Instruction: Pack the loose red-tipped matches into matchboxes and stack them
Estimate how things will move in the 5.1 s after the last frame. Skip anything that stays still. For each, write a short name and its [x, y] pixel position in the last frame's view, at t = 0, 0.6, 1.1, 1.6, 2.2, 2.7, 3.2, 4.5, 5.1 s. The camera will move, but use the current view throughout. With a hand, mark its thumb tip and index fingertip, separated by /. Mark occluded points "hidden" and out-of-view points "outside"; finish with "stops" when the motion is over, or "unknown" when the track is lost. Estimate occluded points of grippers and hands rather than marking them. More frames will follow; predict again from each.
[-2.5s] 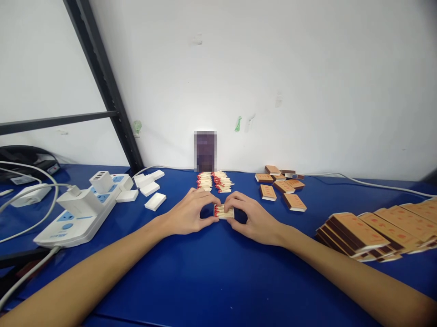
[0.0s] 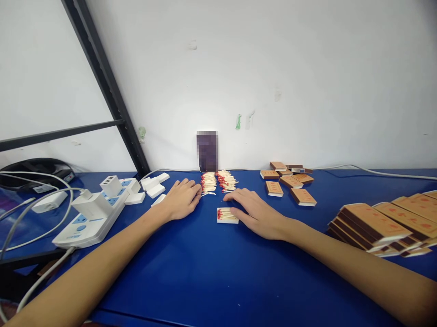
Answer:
white matchbox tray: [227, 215] [227, 215] [227, 215] [227, 215] [226, 214] [226, 216] [228, 216] [223, 203] [222, 204]
brown matchbox sleeve: [274, 188] [274, 188] [274, 188] [274, 188] [274, 188] [274, 188] [274, 188] [243, 200] [241, 203]
red-tipped match: hidden [211, 195] [212, 197] [218, 201] hidden hidden hidden hidden hidden
left hand: [200, 196]/[198, 199] [207, 193]/[206, 196] [209, 194]/[207, 197] [215, 199]/[211, 206] [220, 202]/[217, 208] [220, 209]/[217, 211] [226, 211]/[218, 213] [222, 209]/[226, 199] [222, 209]/[225, 199]
right hand: [232, 208]/[224, 205] [230, 207]/[223, 203] [231, 207]/[223, 202] [235, 198]/[226, 193] [234, 206]/[224, 203] [234, 212]/[223, 207] [238, 196]/[235, 189] [246, 204]/[235, 190] [242, 210]/[231, 194]

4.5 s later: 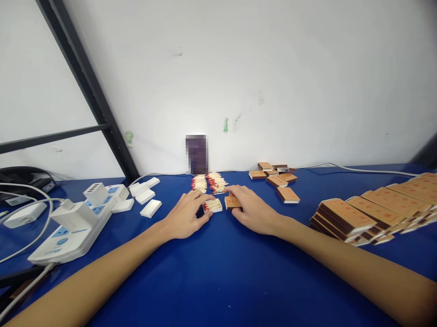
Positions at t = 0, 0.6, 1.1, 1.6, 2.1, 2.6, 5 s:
brown matchbox sleeve: [233, 202] [231, 205] [228, 205] [223, 212] [250, 237] [322, 240] [312, 229]
left hand: [213, 212]/[216, 202] [213, 212]/[216, 202] [212, 211]/[215, 202] [220, 224]/[221, 204] [227, 234]/[231, 215] [314, 269]/[282, 244] unknown
right hand: [236, 206]/[224, 192] [232, 212]/[221, 197] [230, 211]/[221, 198] [224, 221]/[216, 210] [263, 252]/[243, 242] [359, 270]/[332, 258] [259, 196]/[254, 196]

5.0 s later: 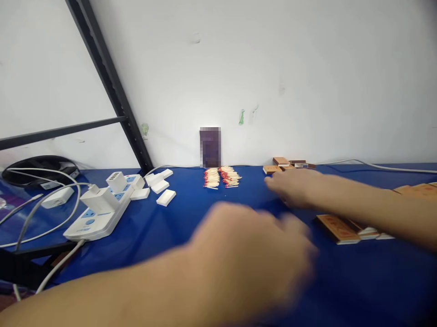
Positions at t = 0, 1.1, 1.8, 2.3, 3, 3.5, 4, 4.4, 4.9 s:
white matchbox tray: [166, 197] [233, 217] [233, 216] [233, 216] [233, 216] [233, 216] [232, 215] [231, 215] [228, 214]
red-tipped match: hidden hidden [212, 188] [216, 197] [231, 213] hidden hidden hidden hidden
red-tipped match: hidden hidden [231, 188] [237, 203] [241, 203] [232, 215] hidden hidden hidden
red-tipped match: hidden hidden hidden hidden hidden hidden hidden [212, 189] [225, 194]
right hand: [274, 189]/[269, 189] [238, 191]/[233, 191] [237, 187]/[236, 190] [243, 198]/[246, 204] [250, 203]/[249, 207] [240, 212]/[236, 217] [245, 222]/[238, 218] [244, 223]/[239, 224] [238, 221]/[227, 222]

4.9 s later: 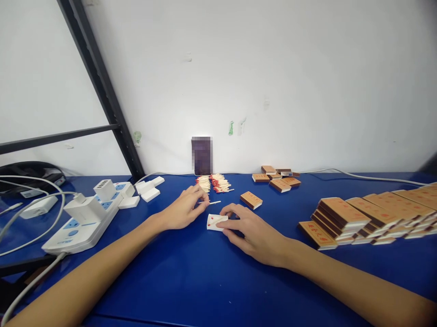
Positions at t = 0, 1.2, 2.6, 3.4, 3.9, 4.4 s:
red-tipped match: hidden hidden [208, 201] [201, 194] [201, 194] hidden
left hand: [209, 202]/[206, 208] [201, 201]/[199, 205] [203, 199]/[201, 204] outside unknown
right hand: [227, 230]/[216, 231] [227, 229]/[222, 232] [230, 230]/[222, 233] [237, 197]/[232, 197] [233, 187]/[230, 189] unknown

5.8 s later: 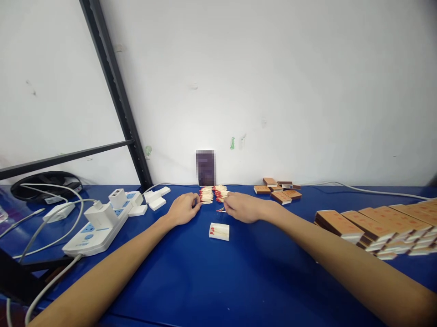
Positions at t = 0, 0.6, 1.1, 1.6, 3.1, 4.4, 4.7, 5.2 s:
red-tipped match: [204, 203] [210, 204] [211, 205] [211, 207] [211, 213] hidden hidden hidden
red-tipped match: [222, 212] [216, 219] [216, 219] [219, 220] [222, 218] [222, 218] [222, 219] hidden
left hand: [200, 203]/[199, 206] [205, 205]/[204, 209] [207, 209]/[206, 213] [205, 209]/[202, 213] [205, 214]/[204, 217] [207, 208]/[210, 206] [202, 206]/[202, 204] [206, 206]/[203, 211]
right hand: [227, 208]/[230, 213] [229, 225]/[237, 237] [224, 217]/[211, 217] [224, 220]/[224, 225] [232, 223]/[225, 213] [242, 225]/[227, 215] [240, 228]/[218, 217] [237, 223]/[227, 224]

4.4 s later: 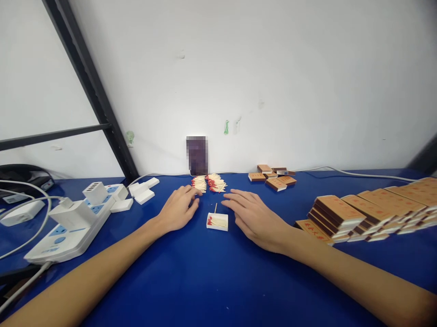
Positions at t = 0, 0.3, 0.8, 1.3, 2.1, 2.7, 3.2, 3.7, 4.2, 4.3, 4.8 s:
left hand: [199, 199]/[202, 197] [194, 198]/[194, 196] [198, 197]/[195, 203] [211, 205]/[214, 208] [197, 198]/[196, 201] [201, 199]/[203, 201] [193, 196]/[192, 198] [214, 217]/[214, 222] [194, 193]/[192, 192] [195, 193]/[193, 194] [208, 211]/[208, 213]
right hand: [237, 216]/[221, 206] [236, 219]/[211, 209] [232, 214]/[221, 215] [233, 208]/[227, 212] [219, 225]/[215, 223] [224, 231]/[222, 223] [222, 231]/[218, 226] [224, 228]/[223, 220] [224, 228]/[220, 218] [224, 229]/[220, 219] [224, 230]/[219, 211]

